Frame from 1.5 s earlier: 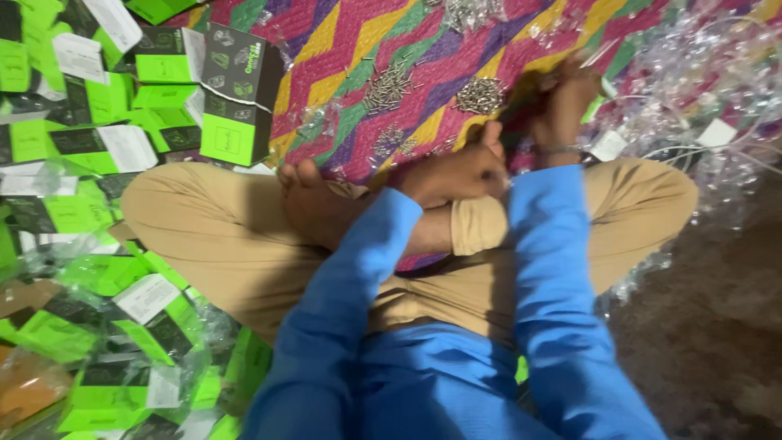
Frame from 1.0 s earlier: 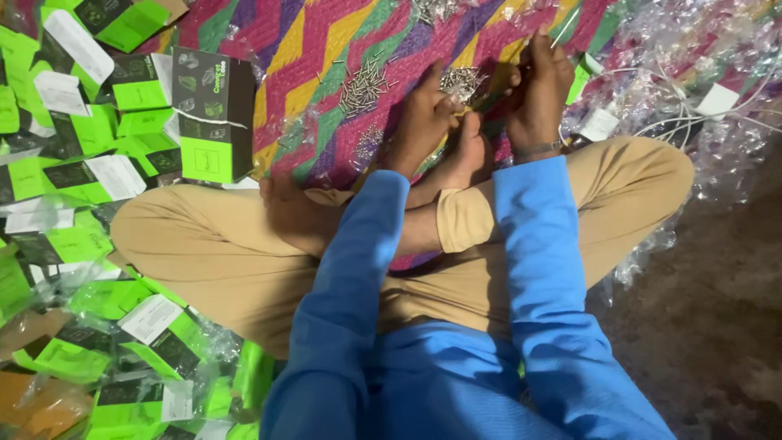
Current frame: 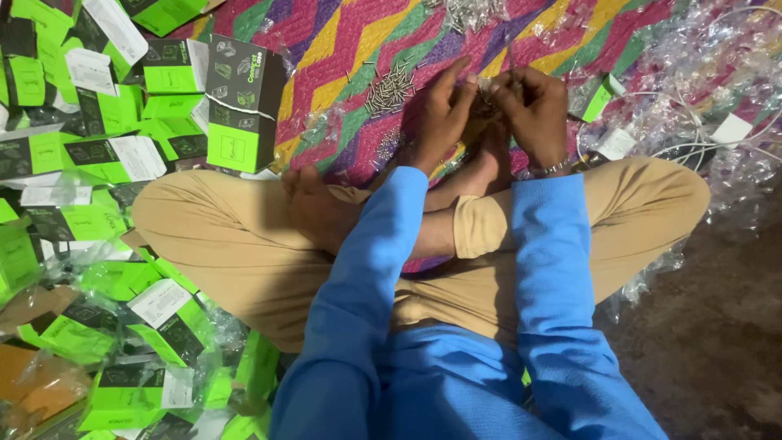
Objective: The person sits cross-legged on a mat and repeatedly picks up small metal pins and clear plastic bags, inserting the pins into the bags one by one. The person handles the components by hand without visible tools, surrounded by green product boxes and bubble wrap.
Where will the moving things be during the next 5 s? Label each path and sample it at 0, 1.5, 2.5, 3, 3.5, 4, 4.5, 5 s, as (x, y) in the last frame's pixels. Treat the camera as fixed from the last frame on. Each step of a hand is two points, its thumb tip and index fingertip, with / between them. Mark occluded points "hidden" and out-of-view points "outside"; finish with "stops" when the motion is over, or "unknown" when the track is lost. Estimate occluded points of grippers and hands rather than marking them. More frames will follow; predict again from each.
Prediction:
thin metal blade tool: (511, 61) (498, 73) (504, 68) (507, 65) (476, 93) (477, 100) (481, 100) (522, 52)
small clear bag of pins: (479, 83) (481, 89) (535, 111) (499, 92) (464, 85) (463, 88) (469, 87) (502, 138)
left hand: (470, 83)/(465, 61) (475, 107)/(476, 83) (476, 85)/(491, 86) (489, 94)/(496, 96) (464, 74)/(469, 74) (468, 80)/(472, 81) (473, 84)/(475, 80) (493, 137)/(502, 126)
right hand: (495, 89)/(494, 86) (486, 94)/(490, 94) (533, 98)/(532, 104) (497, 96)/(500, 102) (488, 112)/(479, 97) (489, 114)/(479, 103) (489, 111)/(480, 107) (518, 69)/(508, 72)

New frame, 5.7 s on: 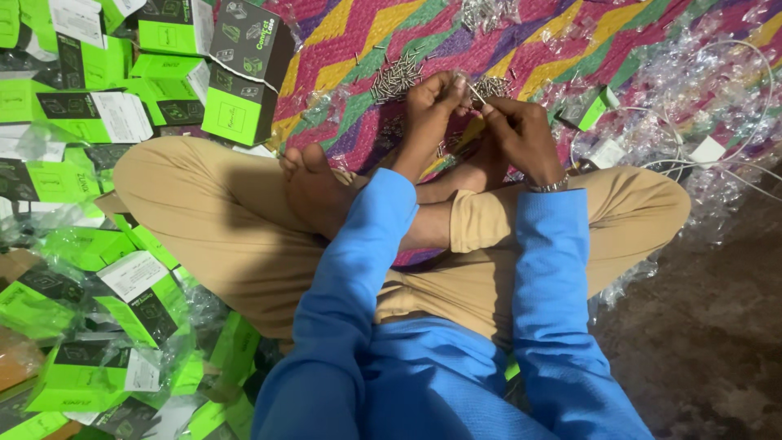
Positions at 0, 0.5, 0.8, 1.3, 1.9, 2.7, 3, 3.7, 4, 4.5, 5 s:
thin metal blade tool: (478, 95) (479, 96) (476, 99) (553, 50) (510, 64) (504, 69) (505, 73) hidden hidden hidden (518, 70)
small clear bag of pins: (463, 86) (467, 88) (467, 92) (478, 128) (479, 91) (479, 90) (478, 91) (574, 86) hidden hidden hidden
small clear bag of pins: hidden hidden hidden hidden hidden hidden hidden (465, 143) (475, 94) (487, 94) (492, 85)
left hand: (464, 82)/(471, 82) (467, 86)/(471, 80) (461, 92)/(468, 77) (489, 131)/(496, 121) (480, 98)/(484, 98) (471, 104)/(475, 108) (476, 105)/(471, 110) (470, 141)/(469, 141) (481, 95)/(482, 74) (479, 87)/(481, 56) (492, 80)/(492, 62)
right hand: (487, 111)/(486, 115) (485, 108)/(481, 101) (482, 107)/(478, 100) (542, 67)/(534, 72) (484, 93)/(481, 96) (479, 89)/(475, 97) (482, 95)/(480, 105) (602, 61)/(581, 76) (577, 71)/(567, 84) (496, 92)/(499, 87) (500, 90)/(497, 86)

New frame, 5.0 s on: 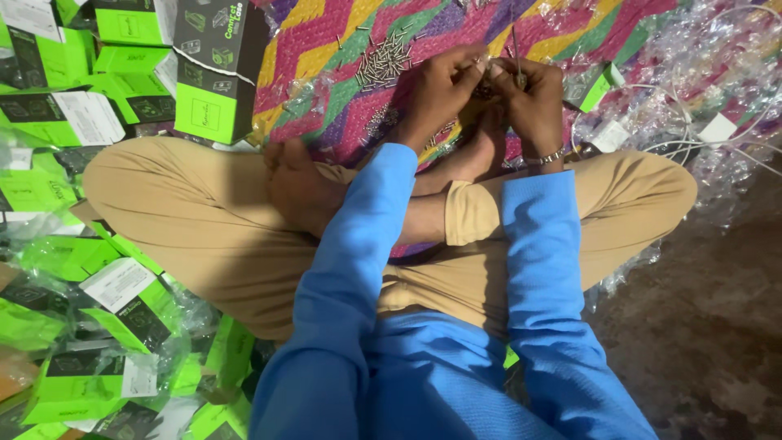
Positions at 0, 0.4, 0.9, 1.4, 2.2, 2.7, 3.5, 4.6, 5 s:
thin metal blade tool: (514, 46) (524, 43) (534, 39) (529, 40) (525, 40) (529, 40) (552, 36) (560, 43) (563, 46)
small clear bag of pins: (486, 64) (492, 64) (488, 58) (487, 60) (490, 58) (487, 61) (520, 60) hidden hidden
small clear bag of pins: hidden hidden hidden hidden hidden hidden hidden outside (450, 5)
left hand: (486, 58)/(487, 38) (483, 64)/(482, 56) (475, 59)/(482, 38) (476, 68)/(480, 46) (497, 64)/(498, 58) (496, 68)/(494, 72) (491, 70)/(491, 70) outside (453, 18)/(450, 19)
right hand: (495, 68)/(493, 64) (501, 65)/(502, 61) (505, 58)/(505, 54) (502, 61)/(500, 56) (499, 60)/(494, 65) (499, 60)/(497, 63) (522, 54)/(518, 76) (637, 43)/(615, 54) (539, 45)/(538, 41)

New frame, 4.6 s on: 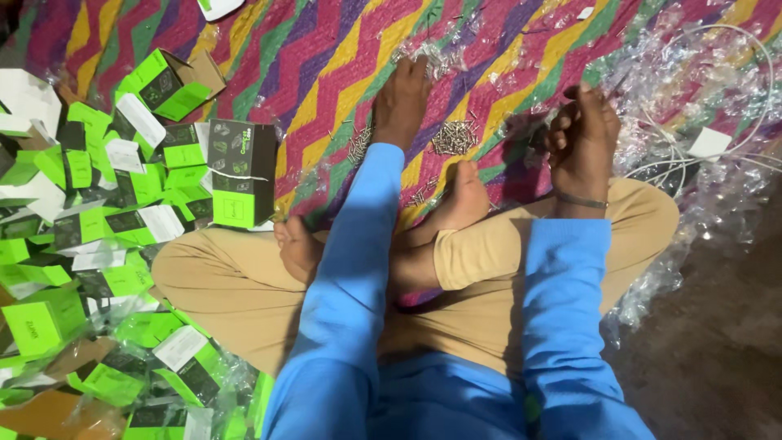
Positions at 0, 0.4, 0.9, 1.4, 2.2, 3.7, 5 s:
thin metal blade tool: (525, 95) (528, 97) (452, 120) (455, 118) (447, 145) (604, 103) hidden
small clear bag of pins: (415, 54) (422, 84) (445, 142) (448, 138) (439, 143) (464, 211) (455, 126)
left hand: (425, 78)/(422, 63) (426, 94)/(426, 94) (442, 141)/(449, 141) (444, 141)/(448, 136) (432, 139)/(438, 128) (480, 204)/(479, 207) (446, 126)/(439, 101)
right hand: (587, 85)/(573, 97) (503, 101)/(504, 97) (446, 142)/(452, 141) (453, 141)/(457, 128) (458, 163)/(452, 146) (583, 83)/(560, 99) (462, 141)/(462, 132)

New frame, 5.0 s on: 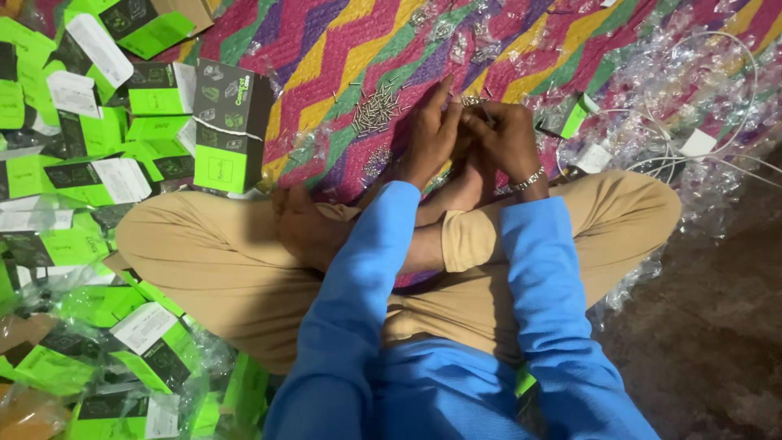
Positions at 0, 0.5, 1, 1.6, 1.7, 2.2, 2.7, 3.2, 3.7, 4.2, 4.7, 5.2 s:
thin metal blade tool: hidden hidden (517, 94) (492, 103) (499, 102) (487, 114) (470, 121) (515, 79) (507, 97) (493, 98) (490, 108) hidden
small clear bag of pins: hidden (452, 44) (480, 102) (467, 115) (473, 120) (454, 106) (460, 109) (492, 147) (470, 121) (465, 114) (461, 115) (488, 114)
left hand: (453, 103)/(447, 76) (459, 70)/(447, 47) (465, 103)/(460, 100) (472, 121)/(472, 113) (475, 122)/(477, 116) (459, 107)/(459, 96) (461, 110)/(463, 105) (489, 148)/(496, 134) (473, 129)/(475, 122) (462, 119)/(471, 113) (458, 120)/(472, 124) (484, 121)/(481, 137)
right hand: (469, 120)/(469, 111) (710, 162)/(678, 157) (495, 106)/(497, 107) (481, 119)/(480, 126) (484, 116)/(485, 126) (488, 126)/(490, 110) (480, 136)/(476, 122) (509, 99)/(501, 96) (480, 115)/(479, 120) (469, 116)/(461, 122) (465, 118)/(458, 124) (491, 108)/(480, 124)

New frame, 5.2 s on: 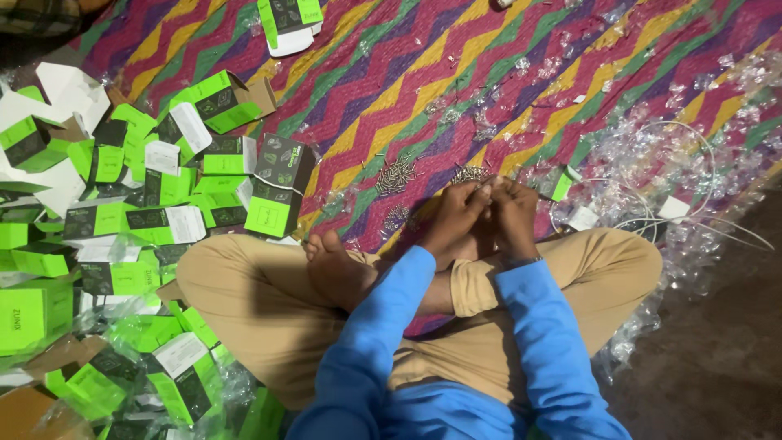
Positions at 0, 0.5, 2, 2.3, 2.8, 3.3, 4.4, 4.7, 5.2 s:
thin metal blade tool: hidden hidden hidden hidden hidden (518, 163) (504, 164) (513, 158) (493, 168)
small clear bag of pins: (491, 183) (495, 192) (455, 182) (476, 177) (544, 189) hidden hidden hidden hidden
small clear bag of pins: hidden hidden hidden hidden (463, 120) (458, 127) (479, 175) (482, 175) (462, 165)
left hand: (489, 189)/(486, 202) (496, 196)/(493, 209) (446, 174)/(454, 189) (475, 167)/(476, 189) (469, 145)/(473, 127) (461, 146)/(462, 140) (482, 180)/(482, 177) (485, 180)/(485, 174) (467, 164)/(469, 161)
right hand: (494, 179)/(485, 191) (501, 185)/(495, 195) (467, 184)/(469, 179) (481, 183)/(483, 178) (570, 185)/(572, 169) (492, 169)/(497, 164) (485, 176)/(484, 178) (489, 172)/(489, 175) (497, 185)/(496, 164)

